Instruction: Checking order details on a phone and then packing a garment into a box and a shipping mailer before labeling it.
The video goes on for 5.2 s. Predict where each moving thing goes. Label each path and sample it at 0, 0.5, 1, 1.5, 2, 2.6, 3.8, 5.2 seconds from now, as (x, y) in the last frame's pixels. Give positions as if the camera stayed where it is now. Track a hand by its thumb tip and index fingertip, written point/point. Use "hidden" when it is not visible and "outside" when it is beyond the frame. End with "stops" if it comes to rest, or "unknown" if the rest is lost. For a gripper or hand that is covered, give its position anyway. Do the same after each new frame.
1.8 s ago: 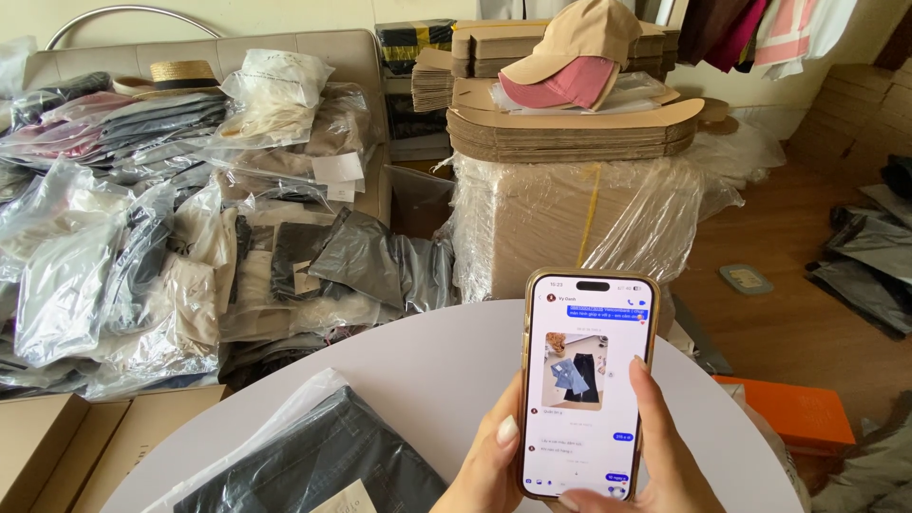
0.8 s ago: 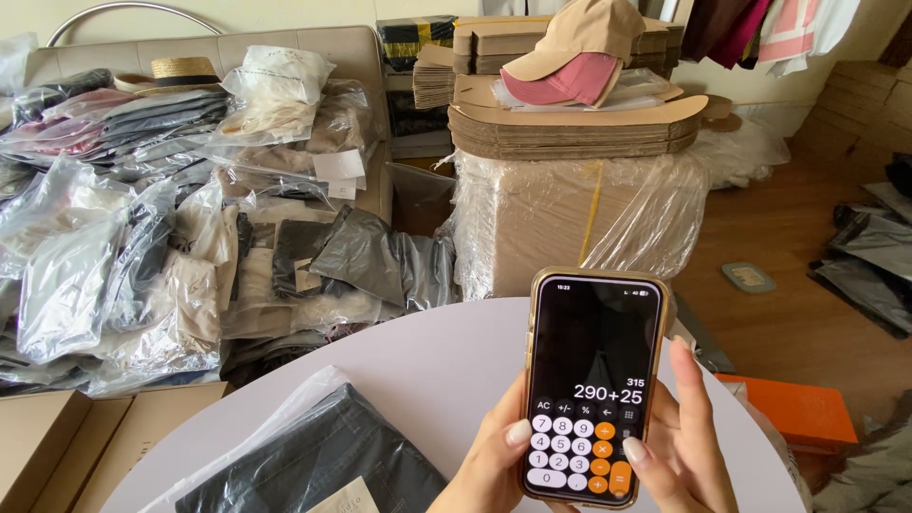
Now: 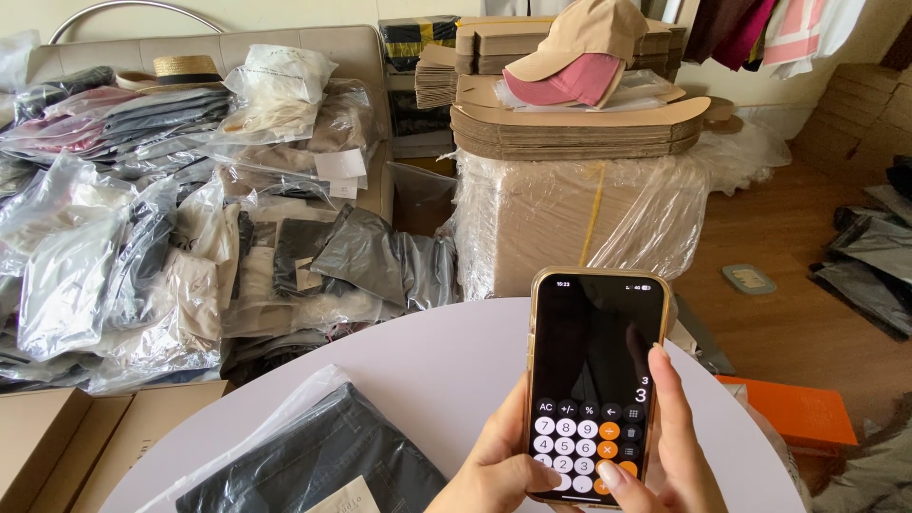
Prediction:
left hand: (559, 478)/(582, 367) (556, 482)/(584, 373) (552, 484)/(578, 351) (570, 486)/(581, 350) (573, 457)/(571, 341) (578, 496)/(583, 337) (568, 465)/(587, 379) (565, 492)/(590, 367)
right hand: (603, 470)/(648, 354) (599, 493)/(647, 364) (614, 488)/(650, 366) (594, 480)/(647, 359) (625, 496)/(663, 375) (622, 490)/(658, 362) (622, 468)/(613, 382) (610, 462)/(632, 365)

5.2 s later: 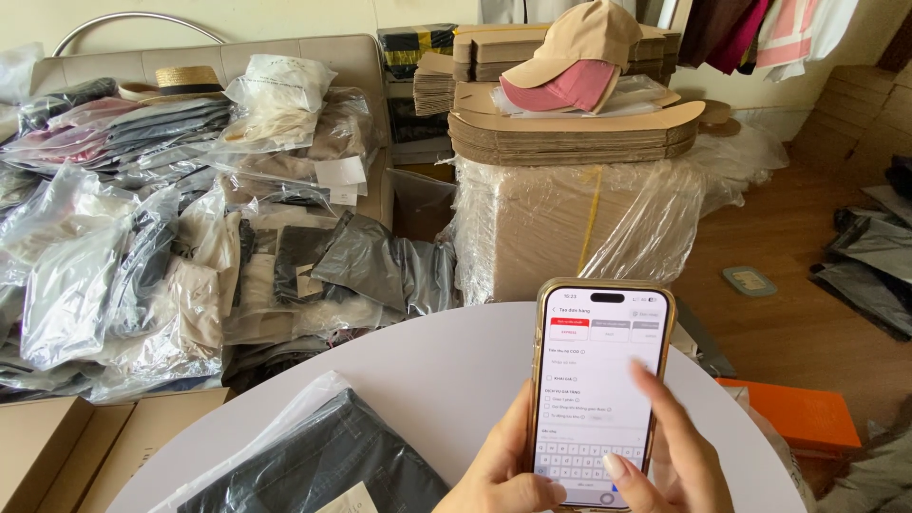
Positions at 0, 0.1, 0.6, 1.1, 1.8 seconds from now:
right hand: (609, 466)/(629, 369) (609, 455)/(608, 366) (601, 462)/(666, 355) (586, 497)/(655, 368) (629, 488)/(695, 357)

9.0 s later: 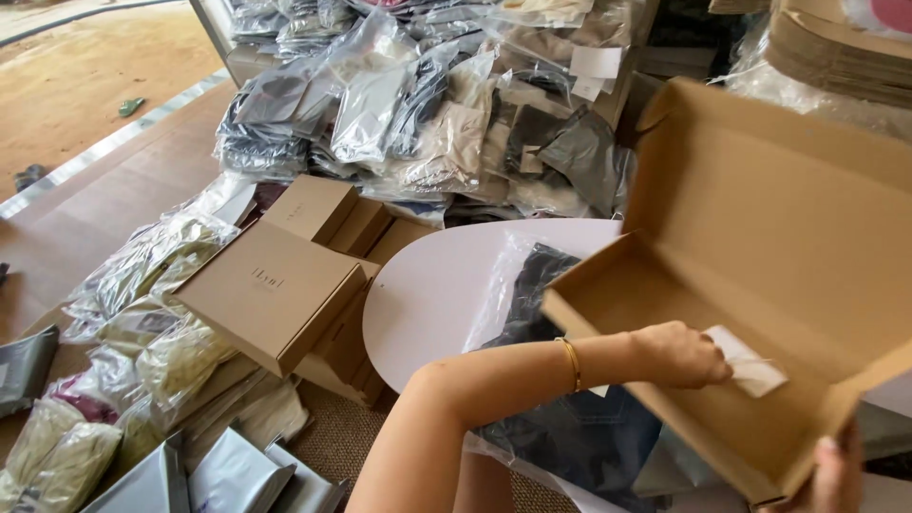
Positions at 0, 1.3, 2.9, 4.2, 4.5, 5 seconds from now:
dark garment in clear plastic bag: (563, 392) (552, 338) (500, 313) (511, 345) (513, 339) (522, 343)
brown cardboard Lyn box: (705, 356) (831, 407) (812, 377) stops
white hang tag with string: (745, 361) (474, 345) (450, 435) (378, 479) (446, 494) (474, 333)
left hand: (709, 371)/(708, 374) (470, 329)/(461, 341) (443, 410)/(441, 426) (384, 445)/(395, 457) (426, 503)/(439, 505) (507, 402)/(503, 366)
right hand: (775, 467)/(828, 443) outside (637, 394)/(638, 391) outside/(618, 466) (526, 454)/(518, 425) (564, 454)/(548, 430)

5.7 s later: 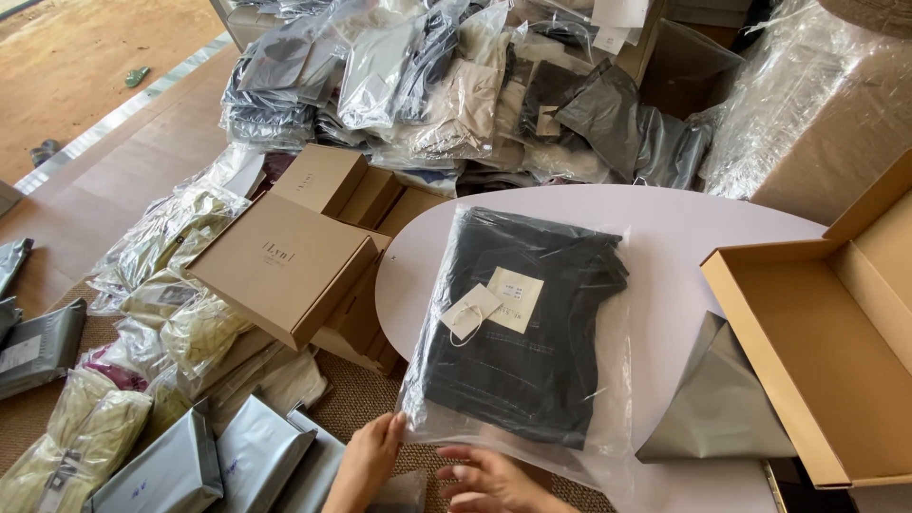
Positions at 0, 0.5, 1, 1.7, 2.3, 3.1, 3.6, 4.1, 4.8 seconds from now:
dark garment in clear plastic bag: (519, 328) (523, 336) (523, 330) (597, 142) (576, 307) (584, 282) (594, 274) (632, 299) (732, 363)
brown cardboard Lyn box: (824, 349) (824, 349) (824, 349) (824, 349) (824, 349) (824, 349) (824, 349) (619, 308) (645, 316)
left hand: (405, 414)/(401, 445) (412, 436)/(397, 459) (412, 368)/(411, 363) (472, 190)/(474, 193) (499, 300)/(478, 311) (525, 332)/(536, 276) (502, 312)/(499, 281) unknown
right hand: (458, 463)/(441, 452) (410, 455)/(409, 453) (675, 448)/(647, 422) (707, 222)/(725, 183) (654, 323)/(668, 328) (592, 295)/(590, 272) (737, 311)/(769, 280) (601, 374)/(558, 345) (727, 397)/(734, 334)

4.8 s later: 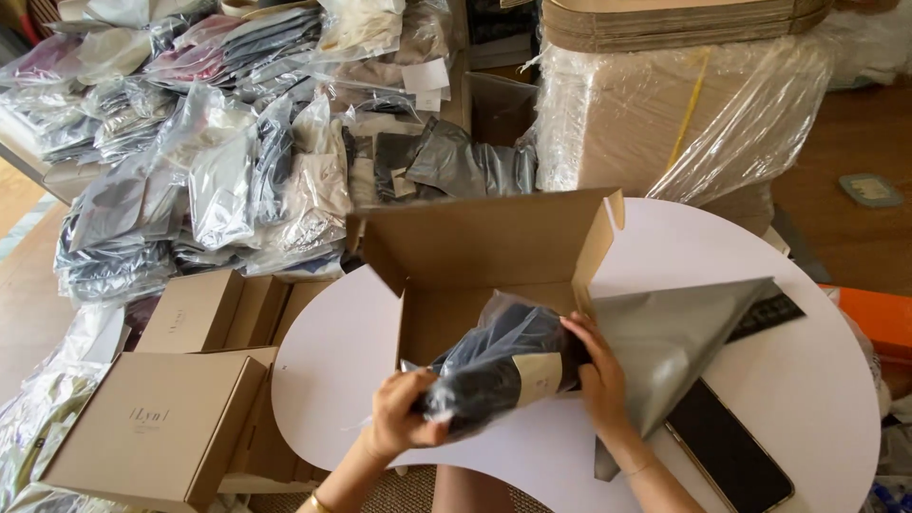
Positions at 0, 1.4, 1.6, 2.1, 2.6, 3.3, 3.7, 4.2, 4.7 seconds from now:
dark garment in clear plastic bag: (499, 368) (509, 346) (501, 352) (474, 359) (474, 359) (474, 359) hidden hidden hidden
brown cardboard Lyn box: (496, 335) (514, 339) (514, 339) (514, 339) (518, 344) (522, 365) (521, 359) (513, 352) (511, 351)
left hand: (447, 418)/(437, 391) (489, 323)/(475, 302) (472, 383)/(461, 351) (426, 355)/(420, 349) (354, 307)/(406, 302) (402, 293)/(377, 338) (437, 398)/(411, 363) (426, 400)/(392, 395) (430, 393)/(421, 430)
right hand: (585, 373)/(569, 319) (536, 317)/(546, 288) (537, 313)/(544, 289) (614, 297)/(603, 279) (674, 285)/(623, 290) (628, 276)/(607, 287) (616, 355)/(609, 320) (609, 367)/(628, 392) (609, 365)/(627, 386)

